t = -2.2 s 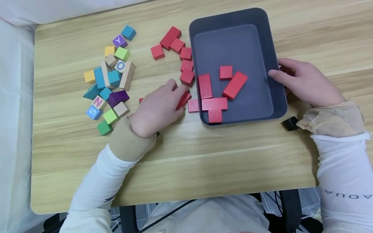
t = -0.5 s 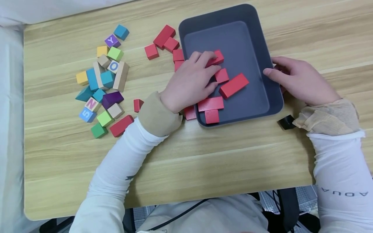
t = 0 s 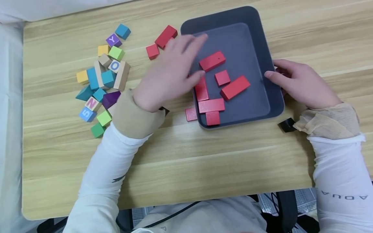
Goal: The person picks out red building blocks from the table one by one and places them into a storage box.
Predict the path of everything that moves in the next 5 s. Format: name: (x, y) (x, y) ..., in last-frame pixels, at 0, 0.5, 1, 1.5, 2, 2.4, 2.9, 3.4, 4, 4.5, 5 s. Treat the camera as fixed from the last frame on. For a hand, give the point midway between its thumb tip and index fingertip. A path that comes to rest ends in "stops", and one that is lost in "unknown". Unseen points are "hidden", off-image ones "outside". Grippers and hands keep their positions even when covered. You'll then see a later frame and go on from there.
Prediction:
small red block: (184, 81) (184, 81) (182, 79) (184, 80) (189, 62) (198, 65) (199, 69) (197, 65) stops
small red block: (182, 64) (182, 64) (182, 64) (182, 64) hidden hidden hidden hidden hidden (186, 70) (186, 71)
left hand: (204, 52) (186, 57) (186, 76) (187, 80) (194, 61) (202, 58) (203, 62) (192, 47) (185, 52) (185, 62) (186, 66)

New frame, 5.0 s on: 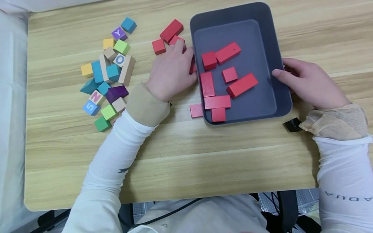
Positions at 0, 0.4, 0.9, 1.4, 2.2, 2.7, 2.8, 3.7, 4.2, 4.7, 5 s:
small red block: hidden (189, 43) (199, 52) (196, 60) (214, 67) (225, 72) (223, 72) (217, 65) (219, 71) stops
small red block: (193, 67) (191, 56) (185, 79) (179, 99) stops
left hand: (193, 62) (196, 46) (198, 42) (196, 56) (231, 81) (224, 70) (222, 69) (226, 74) (189, 58) (194, 66) (187, 78)

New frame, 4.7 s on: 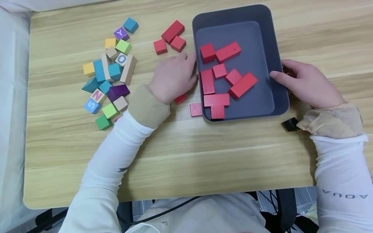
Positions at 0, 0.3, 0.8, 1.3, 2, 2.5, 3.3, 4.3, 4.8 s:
small red block: (181, 98) (181, 98) (179, 95) (197, 102) (214, 83) (225, 88) stops
long red block: (127, 119) (127, 119) (127, 119) (127, 119) (127, 119) (127, 119) (127, 119) (144, 115) (171, 103)
left hand: (195, 66) (189, 77) (178, 96) (193, 102) (211, 81) (219, 84) (210, 90) (148, 112) (176, 102)

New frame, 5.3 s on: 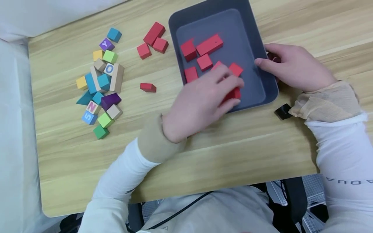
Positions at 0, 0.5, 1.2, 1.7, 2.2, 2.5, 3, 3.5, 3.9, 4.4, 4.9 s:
flat red square block: (191, 126) (191, 126) (191, 126) (195, 129) (198, 129) (205, 135) (210, 136) (220, 126) (226, 99) (223, 94) (219, 93)
long red block: (233, 95) (228, 101) (223, 109) stops
left hand: (239, 96) (230, 110) (191, 112) (192, 129) (202, 140) (205, 142) (207, 142) (223, 124) (229, 96) (223, 93) (206, 92)
right hand: (257, 59) (253, 65) (254, 66) (255, 63) stops

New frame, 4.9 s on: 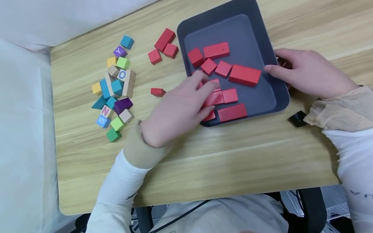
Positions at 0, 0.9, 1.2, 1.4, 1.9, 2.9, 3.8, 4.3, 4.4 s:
flat red square block: (158, 92) (161, 91) (169, 88) (174, 81) (210, 79) (225, 84) (226, 87) stops
left hand: (216, 96) (167, 92) (174, 92) (181, 83) (214, 78) (224, 87) (224, 88) (214, 75) (208, 68)

